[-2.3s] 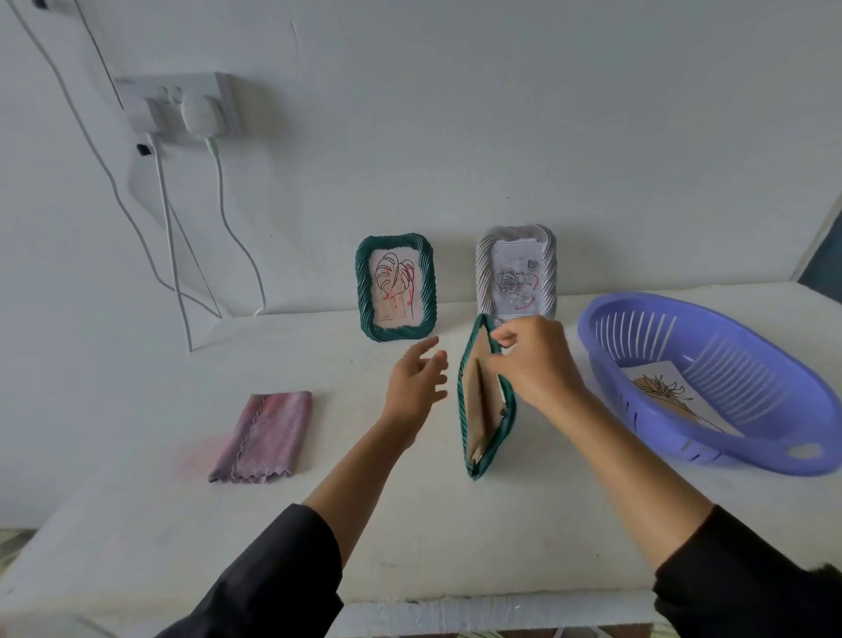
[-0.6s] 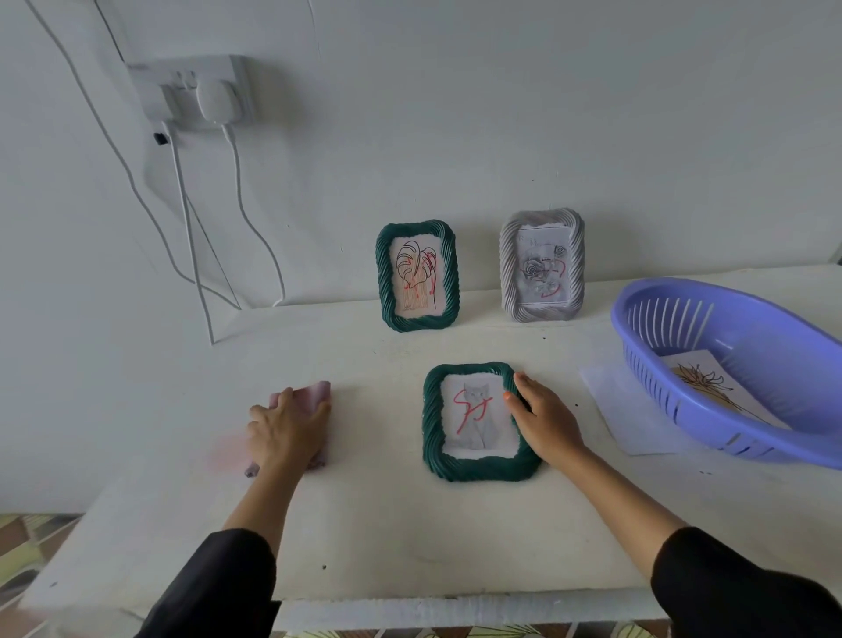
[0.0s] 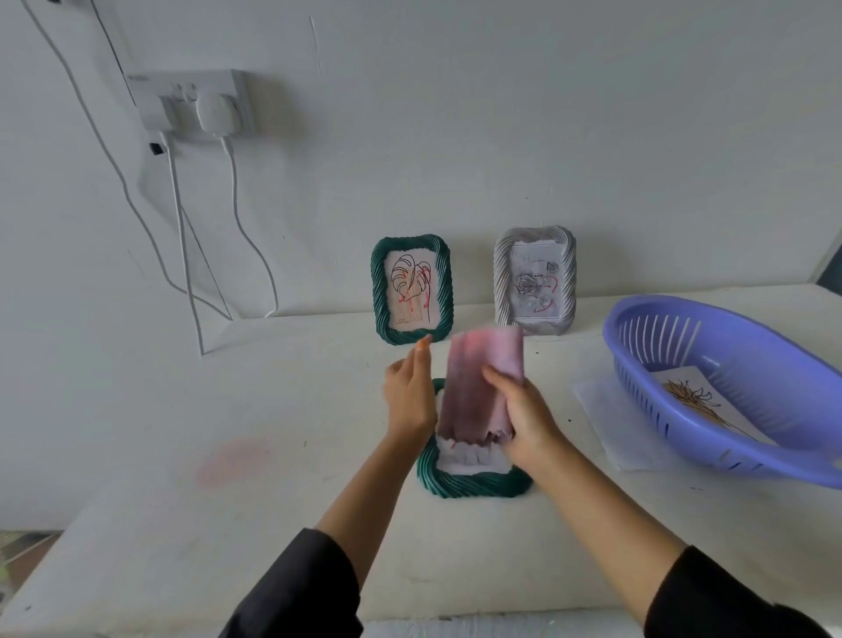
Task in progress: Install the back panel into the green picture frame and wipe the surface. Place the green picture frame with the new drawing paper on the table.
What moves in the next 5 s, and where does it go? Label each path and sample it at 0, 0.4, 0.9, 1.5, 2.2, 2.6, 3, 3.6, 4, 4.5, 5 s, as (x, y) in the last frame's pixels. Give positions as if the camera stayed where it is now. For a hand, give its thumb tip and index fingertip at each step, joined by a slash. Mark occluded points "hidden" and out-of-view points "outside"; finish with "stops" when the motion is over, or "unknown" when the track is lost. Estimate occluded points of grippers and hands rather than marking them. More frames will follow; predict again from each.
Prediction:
green picture frame with cat drawing: (474, 445) (476, 438) (474, 437) (475, 437) (471, 436) (474, 448) (473, 437) (471, 438) (465, 438) (343, 359) (288, 291)
pink cloth: (480, 384) (483, 391) (491, 404) (488, 408) (503, 435) (481, 371) (325, 417) (323, 443) stops
left hand: (425, 345)/(439, 337) (433, 408)/(428, 386) (428, 409)/(428, 386) (429, 410)/(428, 387) (429, 407)/(429, 388) (521, 358)/(462, 332) (355, 410)/(324, 375) (403, 406)/(365, 390) (433, 434)/(411, 425) (313, 374)/(310, 355) (270, 314)/(268, 298)
right hand: (477, 370)/(467, 368) (490, 398)/(460, 369) (500, 403)/(465, 390) (496, 413)/(458, 408) (525, 426)/(485, 438) (511, 349)/(454, 357) (519, 403)/(515, 395) (495, 428)/(522, 441) (500, 436)/(512, 449) (372, 351)/(363, 335) (307, 292)/(309, 287)

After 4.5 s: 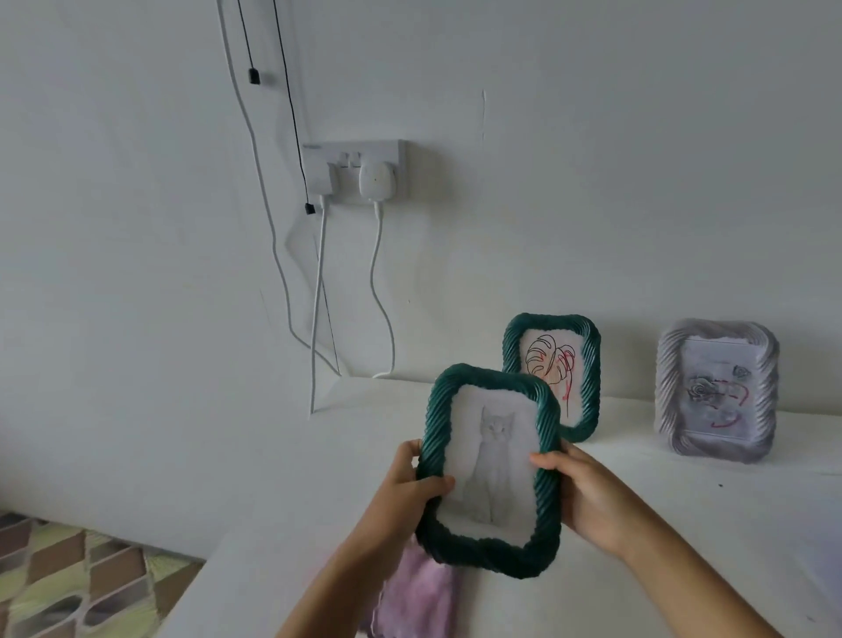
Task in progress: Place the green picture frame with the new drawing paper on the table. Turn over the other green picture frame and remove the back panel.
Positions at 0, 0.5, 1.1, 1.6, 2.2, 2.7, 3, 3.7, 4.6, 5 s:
green picture frame with cat drawing: (491, 470) (412, 361) (411, 370) stops
green rope-pattern picture frame: (553, 374) (553, 374) (553, 374) (553, 374) (553, 374) (553, 374) (548, 376) (546, 387) (698, 524) (647, 605)
paper with leaf drawing: (553, 371) (553, 371) (553, 371) (553, 371) (553, 371) (553, 371) (548, 376) (546, 387) (687, 521) hidden
left hand: (452, 481)/(447, 454) (389, 383)/(388, 364) (389, 398)/(386, 379) (383, 420)/(383, 394) (382, 423)/(382, 396) (407, 364)/(398, 339) (507, 404)/(515, 344) (508, 416)/(516, 358) (597, 508)/(583, 470) (601, 487)/(578, 451)
right hand: (525, 464)/(509, 436) (434, 366)/(435, 360) (432, 398)/(437, 384) (434, 425)/(440, 401) (434, 427)/(443, 403) (500, 423)/(509, 398) (585, 391)/(597, 335) (600, 408)/(603, 349) (707, 491)/(680, 417) (639, 525)/(617, 495)

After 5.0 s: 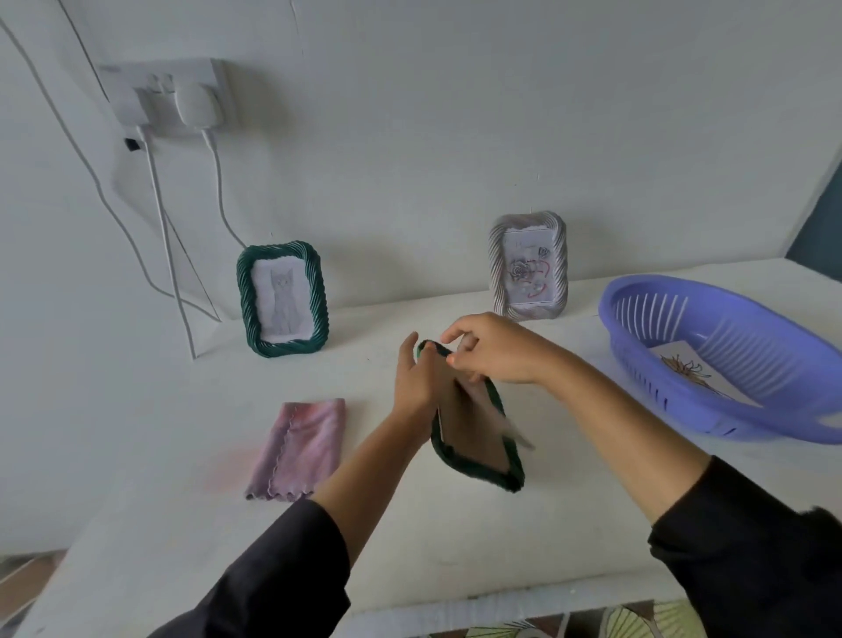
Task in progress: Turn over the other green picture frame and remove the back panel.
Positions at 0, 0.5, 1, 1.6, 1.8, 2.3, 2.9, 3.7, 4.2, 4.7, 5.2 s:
green rope-pattern picture frame: (474, 418) (480, 435) (477, 440) (477, 446) (475, 446) (472, 439) (480, 431) (485, 436) (487, 437) (484, 429) (484, 423)
brown cardboard back panel: (474, 424) (478, 434) (475, 438) (474, 443) (473, 443) (471, 437) (479, 429) (479, 429) (479, 429) (479, 429) (483, 422)
left hand: (429, 343)/(418, 326) (430, 409)/(421, 383) (425, 383)/(427, 380) (431, 377)/(426, 380) (433, 373)/(426, 370) (429, 378)/(420, 368) (450, 453)/(450, 449) (467, 504)/(467, 489) (453, 451)/(452, 442) (429, 403)/(432, 406) (430, 399)/(437, 402)
right hand: (446, 357)/(436, 344) (477, 430)/(472, 407) (498, 376)/(488, 375) (491, 371)/(487, 374) (488, 372)/(485, 373) (493, 369)/(484, 368) (530, 447)/(530, 450) (523, 491)/(528, 479) (523, 482)/(531, 472) (511, 410)/(511, 392) (510, 404)/(509, 395)

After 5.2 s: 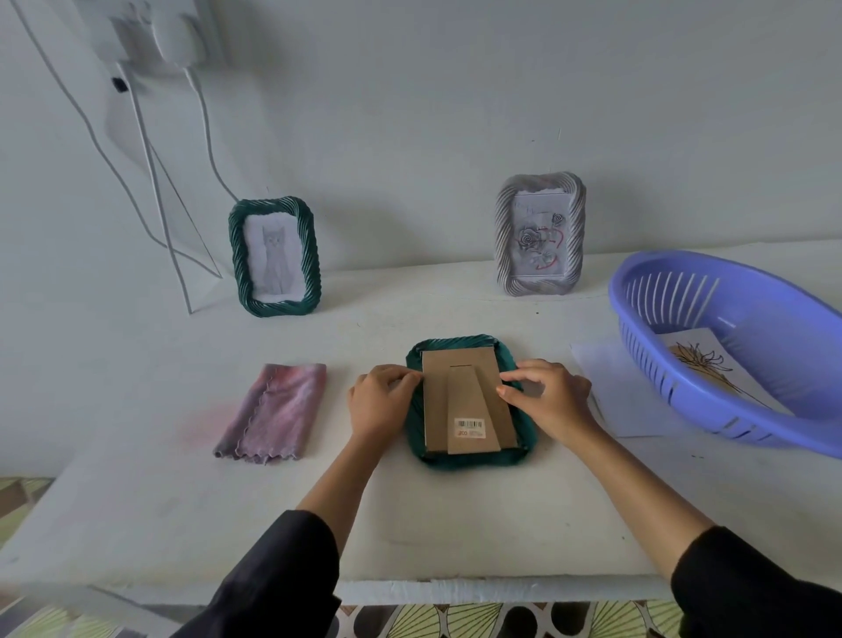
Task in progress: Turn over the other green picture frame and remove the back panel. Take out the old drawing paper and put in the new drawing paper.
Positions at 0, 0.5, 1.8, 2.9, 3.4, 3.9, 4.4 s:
brown cardboard back panel: (467, 400) (467, 398) (366, 374) (363, 395) stops
paper with leaf drawing: hidden hidden (465, 399) (464, 400) (458, 354) (600, 389) (633, 379)
purple plastic basket: (737, 349) (737, 349) (737, 349) (737, 349) (737, 349) (755, 346) (778, 339)
left hand: (413, 372)/(422, 375) (419, 365)/(424, 376) (340, 359)/(340, 334) (444, 387)/(418, 366) (436, 342)/(425, 340) (577, 375)/(550, 355) (616, 366)/(591, 349)
right hand: (497, 384)/(498, 373) (499, 385)/(498, 371) (499, 387)/(493, 375) (497, 388)/(493, 368) (511, 366)/(504, 372) (655, 370)/(679, 366) (666, 337)/(711, 323)

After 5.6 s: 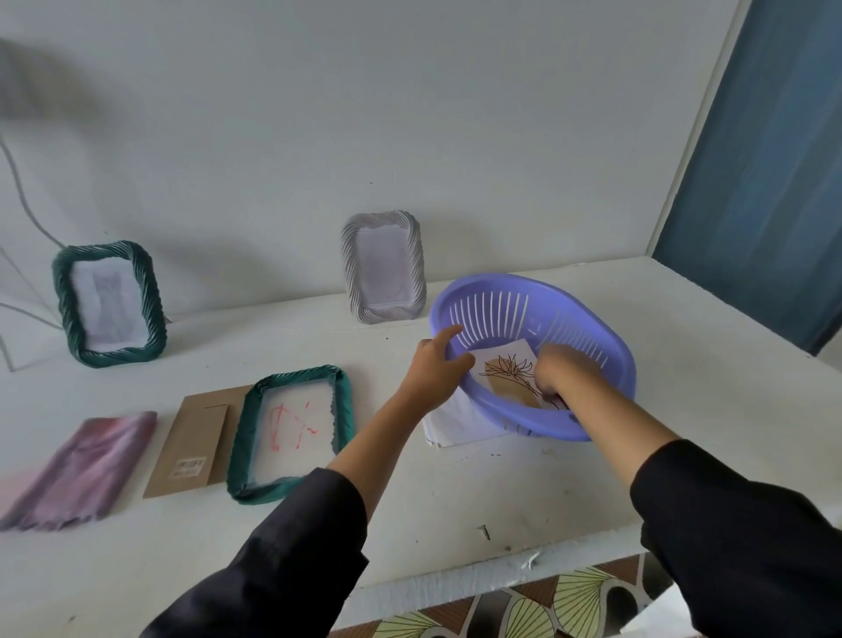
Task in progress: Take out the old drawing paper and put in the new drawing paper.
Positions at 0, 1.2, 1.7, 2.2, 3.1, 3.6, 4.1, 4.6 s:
brown cardboard back panel: (200, 441) (200, 441) (200, 441) (200, 441) (200, 441) (213, 441) (193, 404) (303, 409)
paper with flower drawing: (510, 374) (281, 386) (233, 435) (228, 438) (174, 433) (99, 451) stops
left hand: (468, 355)/(460, 323) (292, 372)/(315, 368) (253, 416)/(257, 407) (273, 428)/(255, 404) (258, 408)/(247, 384) (222, 433)/(179, 408) (193, 391)/(157, 369) (297, 399)/(278, 388)
right hand: (554, 386)/(553, 372) (330, 361)/(351, 338) (309, 418)/(326, 399) (327, 415)/(330, 396) (328, 412)/(333, 390) (319, 429)/(329, 397) (323, 396)/(330, 374) (332, 404)/(329, 391)

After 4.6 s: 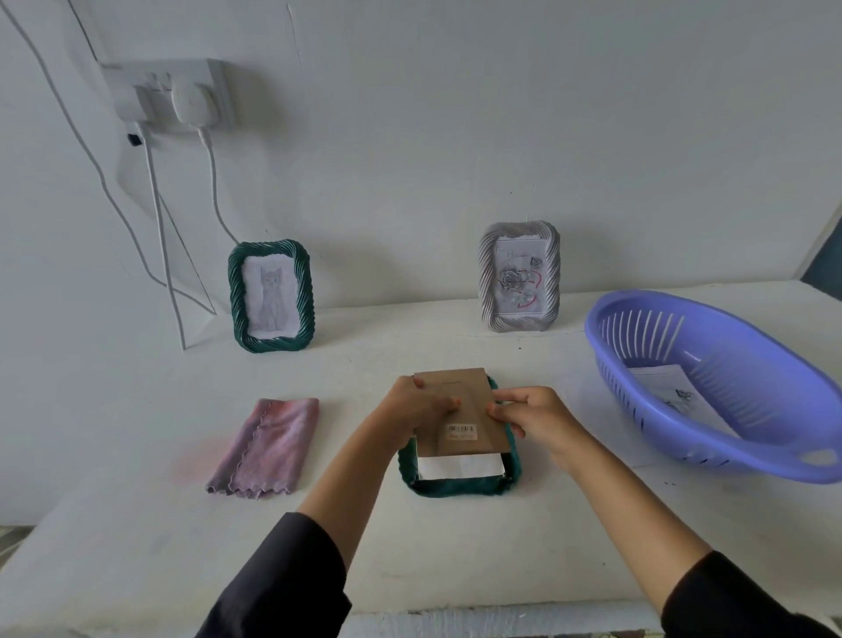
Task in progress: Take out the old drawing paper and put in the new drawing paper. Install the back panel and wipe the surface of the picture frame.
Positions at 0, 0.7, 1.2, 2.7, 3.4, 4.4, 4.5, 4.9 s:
brown cardboard back panel: (459, 412) (460, 415) (457, 421) (455, 433) (454, 436) stops
left hand: (459, 402)/(430, 388) (455, 411)/(434, 411) (444, 409)/(416, 413) (429, 435)/(421, 430) (424, 457)/(415, 450) (430, 479)/(433, 451) (429, 479)/(433, 451) (425, 477)/(424, 456)
right hand: (493, 410)/(485, 397) (488, 415)/(486, 401) (486, 419)/(482, 401) (488, 430)/(494, 426) (487, 442)/(494, 421) (496, 479)/(498, 457) (495, 478)/(501, 457) (495, 472)/(516, 469)

